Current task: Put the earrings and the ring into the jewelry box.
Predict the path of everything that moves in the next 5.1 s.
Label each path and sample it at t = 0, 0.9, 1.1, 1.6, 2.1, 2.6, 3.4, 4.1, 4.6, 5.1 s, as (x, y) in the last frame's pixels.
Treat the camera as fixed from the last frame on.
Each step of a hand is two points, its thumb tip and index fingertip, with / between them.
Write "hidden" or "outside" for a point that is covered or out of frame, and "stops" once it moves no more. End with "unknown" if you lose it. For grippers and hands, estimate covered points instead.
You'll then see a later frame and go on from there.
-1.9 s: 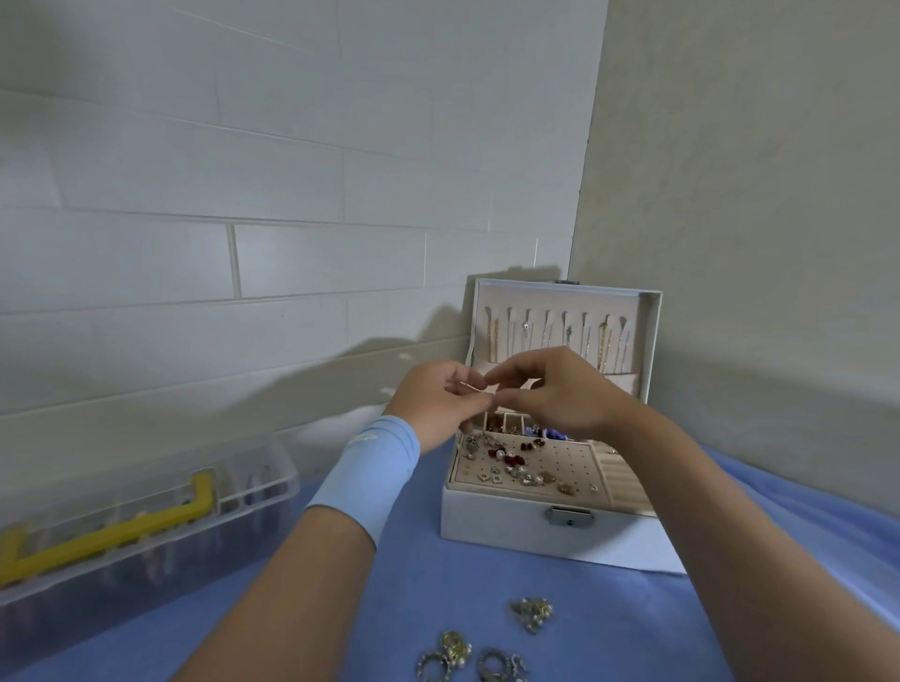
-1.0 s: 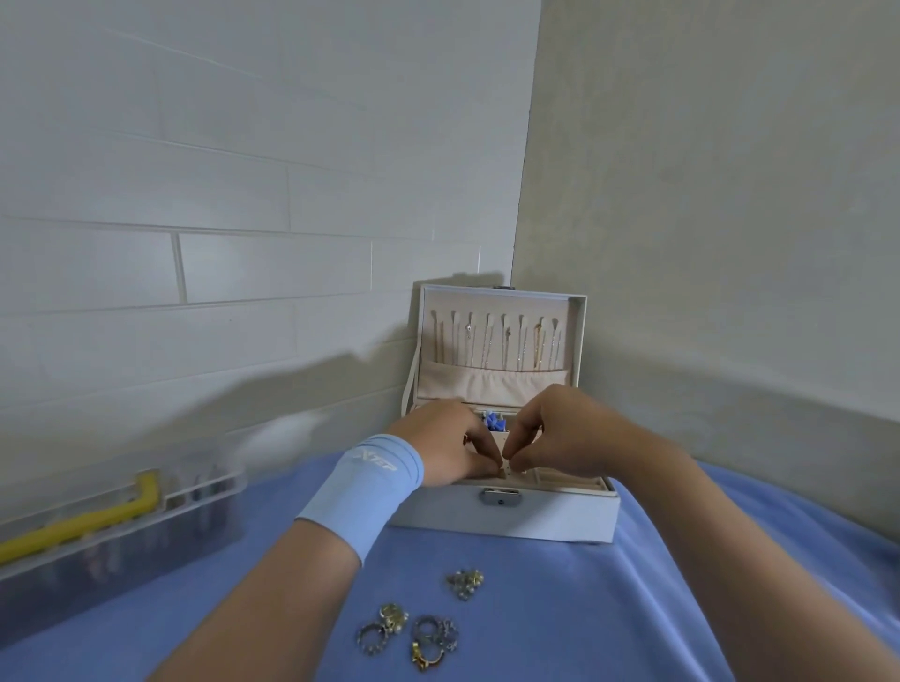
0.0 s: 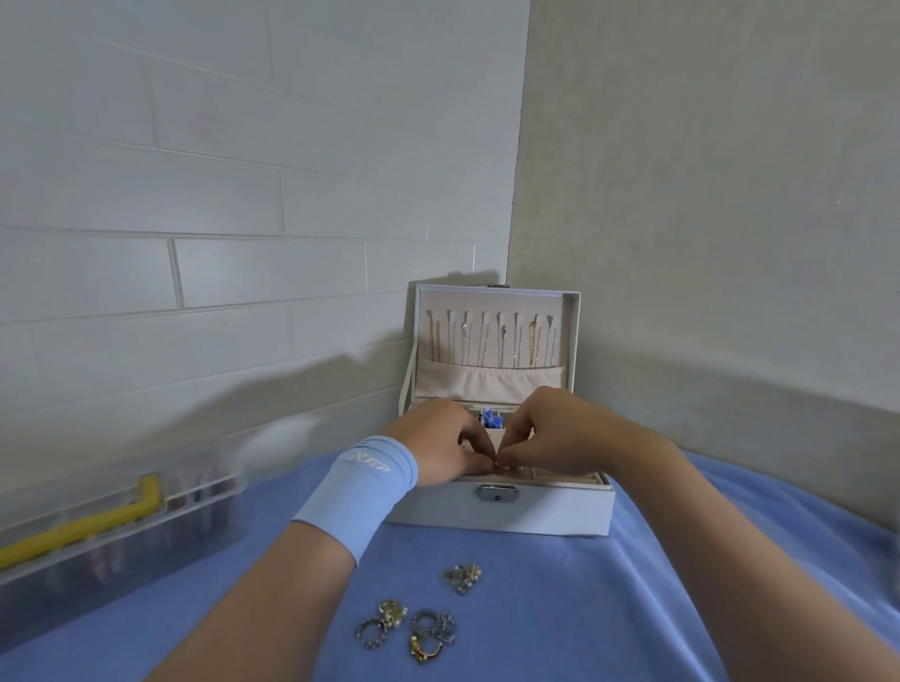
gold and pearl earring: (471, 572) (457, 557) (454, 553) (431, 502) (415, 488) (396, 484) (450, 396) (452, 378) (452, 369) hidden
gold and pearl earring: (454, 574) (454, 574) (454, 574) (454, 574) (407, 576) (424, 548) (470, 416) hidden hidden hidden
pearl stud earring: (498, 465) hidden hidden hidden hidden hidden (519, 468) stops
left hand: (497, 460)/(499, 460) (463, 593)/(461, 567) (449, 563)/(444, 550) (418, 493)/(434, 504) (414, 475)/(418, 497) (388, 471)/(412, 486) (439, 387)/(452, 391) (481, 346)/(484, 345) (448, 362)/(454, 365) (419, 373)/(417, 369)
right hand: (501, 458)/(499, 463) (480, 571)/(485, 568) (472, 552)/(475, 549) (469, 521)/(463, 518) (423, 571)/(418, 561) (435, 536)/(434, 525) (467, 405)/(469, 413) (481, 362)/(479, 367) (464, 370)/(465, 375) (419, 398)/(422, 401)

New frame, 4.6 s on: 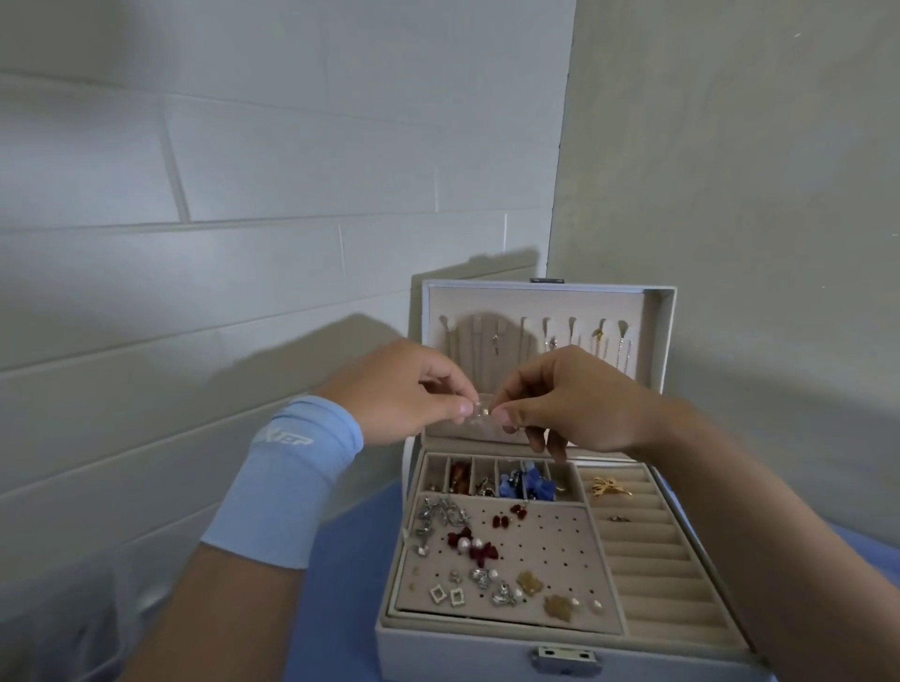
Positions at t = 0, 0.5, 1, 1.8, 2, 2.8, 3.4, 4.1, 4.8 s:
gold and pearl earring: (480, 412) hidden hidden (489, 424) (477, 423) hidden hidden hidden (517, 443)
gold and pearl earring: hidden hidden (471, 423) hidden hidden hidden hidden hidden (552, 534)
left hand: (474, 405)/(483, 409) (429, 417)/(427, 411) (459, 409)/(472, 396) (476, 412)/(497, 425) (477, 422)/(484, 448) (515, 477)/(525, 486) (514, 507)/(529, 505) (515, 511)/(530, 507) (526, 457)/(528, 462)
right hand: (498, 415)/(500, 423) (431, 453)/(435, 454) (484, 435)/(456, 408) (515, 438)/(503, 442) (524, 474)/(509, 477) (543, 491)/(535, 488) (536, 491)/(520, 486) (532, 494)/(524, 508) (521, 442)/(532, 453)

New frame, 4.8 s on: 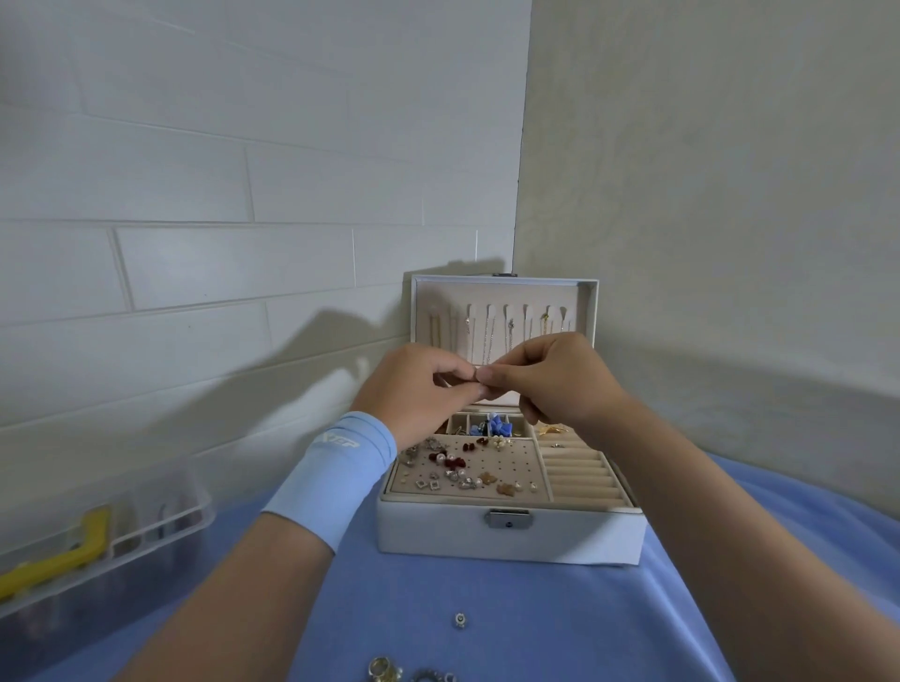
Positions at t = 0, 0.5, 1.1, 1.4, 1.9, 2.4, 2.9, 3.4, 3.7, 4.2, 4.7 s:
gold jeweled ring: (380, 667) (380, 667) (380, 667) (380, 667) (380, 667) (380, 667) (385, 667) (379, 618) (376, 592) (436, 432) (463, 421)
square silver stud earring: (460, 620) (460, 620) (460, 620) (460, 620) (460, 620) (460, 620) (453, 597) (447, 572) (444, 534) (481, 411) hidden
gold and pearl earring: (477, 374) (474, 381) (453, 421) (442, 441) (474, 447) (495, 443) stops
left hand: (483, 385)/(485, 389) (470, 393)/(483, 391) (443, 430)/(454, 430) (434, 443)/(446, 436) (468, 446)/(473, 442) (462, 441)/(467, 443) (393, 650)/(403, 635) (389, 650)/(390, 651) (380, 575)/(399, 578) (426, 426)/(448, 428) (460, 412)/(475, 409)
right hand: (480, 372)/(488, 383) (477, 381)/(478, 378) (455, 444)/(460, 444) (441, 441)/(447, 441) (478, 453)/(484, 451) (480, 428)/(480, 430) (474, 631)/(454, 617) (455, 578)/(445, 574) (456, 538)/(441, 533) (482, 415)/(478, 406) (497, 450)/(499, 452)

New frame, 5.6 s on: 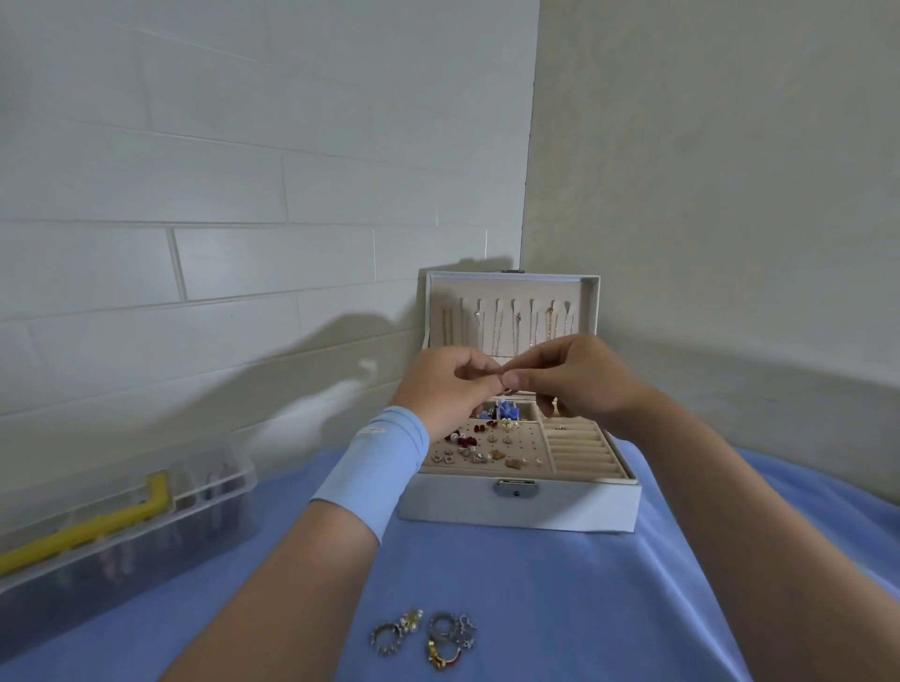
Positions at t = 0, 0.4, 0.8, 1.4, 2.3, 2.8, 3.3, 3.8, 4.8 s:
studded silver ring: (385, 638) (385, 638) (385, 638) (385, 638) (385, 638) (385, 638) (385, 638) (385, 638) (394, 620)
silver band ring: (443, 626) (443, 626) (443, 626) (443, 626) (443, 626) (446, 627) (467, 467) (462, 430) (573, 439)
gold ring with pale stones: (411, 620) (411, 620) (415, 554) (420, 464) (483, 397) hidden hidden hidden hidden
left hand: (508, 376)/(505, 375) (467, 485)/(471, 491) (421, 624)/(435, 608) (419, 455)/(424, 456) (454, 562)/(464, 556) (452, 631)/(453, 615) (460, 466)/(466, 464) (456, 422)/(453, 420) (397, 625)/(400, 618)
right hand: (504, 381)/(504, 382) (530, 398)/(523, 402) (515, 398)/(507, 405) (435, 460)/(415, 435) (490, 384)/(473, 388) (526, 407)/(517, 404) (523, 422)/(521, 426) (465, 418)/(469, 430) (571, 429)/(569, 429)

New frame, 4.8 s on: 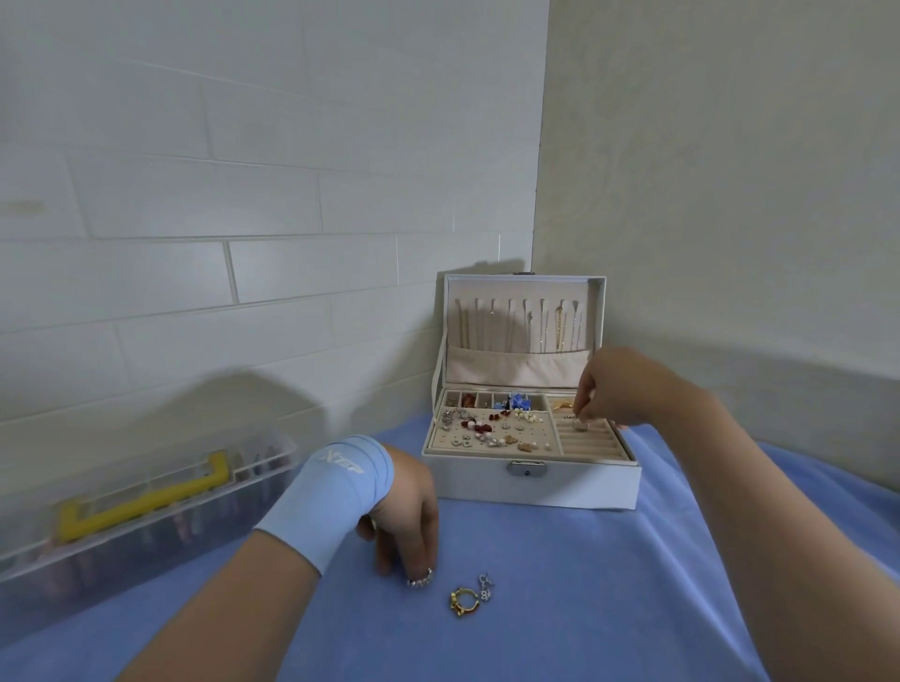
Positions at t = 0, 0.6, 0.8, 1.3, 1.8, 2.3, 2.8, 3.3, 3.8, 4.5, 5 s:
studded silver ring: (420, 577) (502, 409) (502, 408) (581, 429) (580, 426) (579, 430) stops
ornate gold ring: (464, 602) (464, 602) (464, 602) (464, 602) (464, 602) (464, 602) (464, 602) (464, 602) (471, 593) (471, 432) (454, 399)
small silver stud earring: (484, 581) (484, 581) (484, 581) (484, 581) (485, 581) (500, 449) (484, 412) (527, 408) hidden hidden hidden
left hand: (423, 579)/(426, 575) (495, 405)/(493, 405) (495, 404)/(493, 403) (481, 577)/(500, 568) (486, 581)/(493, 572) (490, 447)/(501, 451) (485, 401)/(491, 413) (480, 570)/(492, 565) (486, 581)/(491, 581) (471, 417)/(475, 418) (449, 396)/(455, 384)
right hand: (578, 417)/(576, 417) (511, 416)/(510, 423) (505, 408)/(505, 409) (577, 425)/(578, 425) (578, 420)/(577, 420) (583, 436)/(576, 435) (486, 426)/(485, 402) (530, 404)/(525, 403) (530, 422)/(530, 422) (535, 426)/(541, 427) (527, 433)/(536, 435)

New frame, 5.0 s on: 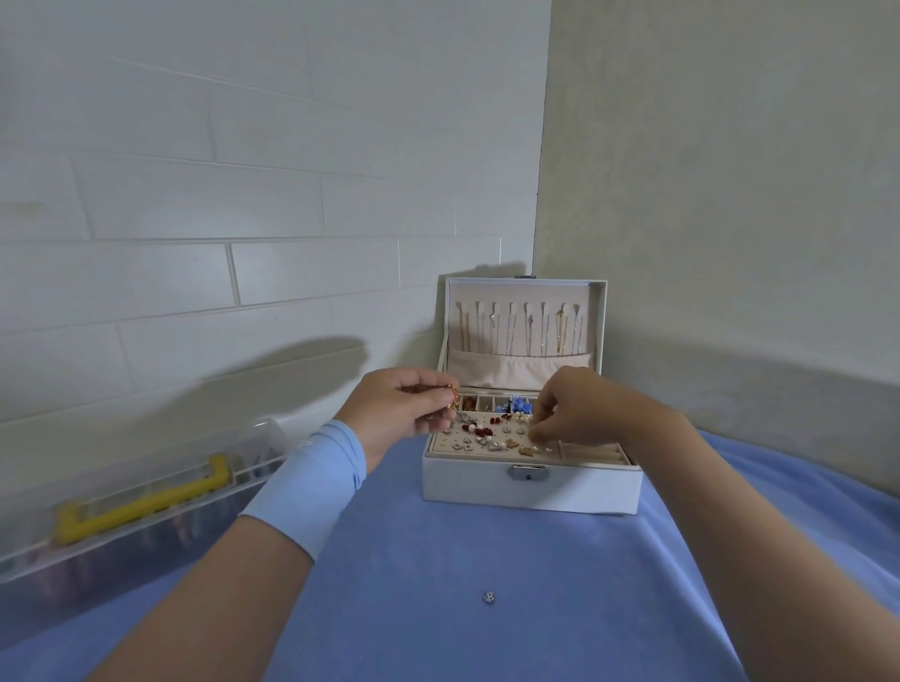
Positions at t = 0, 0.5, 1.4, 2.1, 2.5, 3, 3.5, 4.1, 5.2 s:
ornate gold ring: (456, 402) (483, 391) (579, 441) stops
small silver stud earring: (488, 598) (488, 598) (491, 598) (487, 417) (471, 367) (464, 362) (459, 348) (460, 420) hidden
left hand: (450, 400)/(456, 388) (479, 390)/(477, 387) (483, 600)/(503, 590) (480, 409)/(485, 408) (470, 365)/(474, 367) (462, 354)/(467, 371) (457, 346)/(466, 352) (433, 414)/(438, 411) (464, 403)/(479, 403)
right hand: (528, 437)/(537, 439) (483, 410)/(487, 407) (584, 437)/(585, 427) (512, 385)/(502, 384) (475, 375)/(475, 366) (467, 359)/(469, 368) (465, 344)/(463, 354) (463, 413)/(456, 412) (549, 399)/(540, 400)

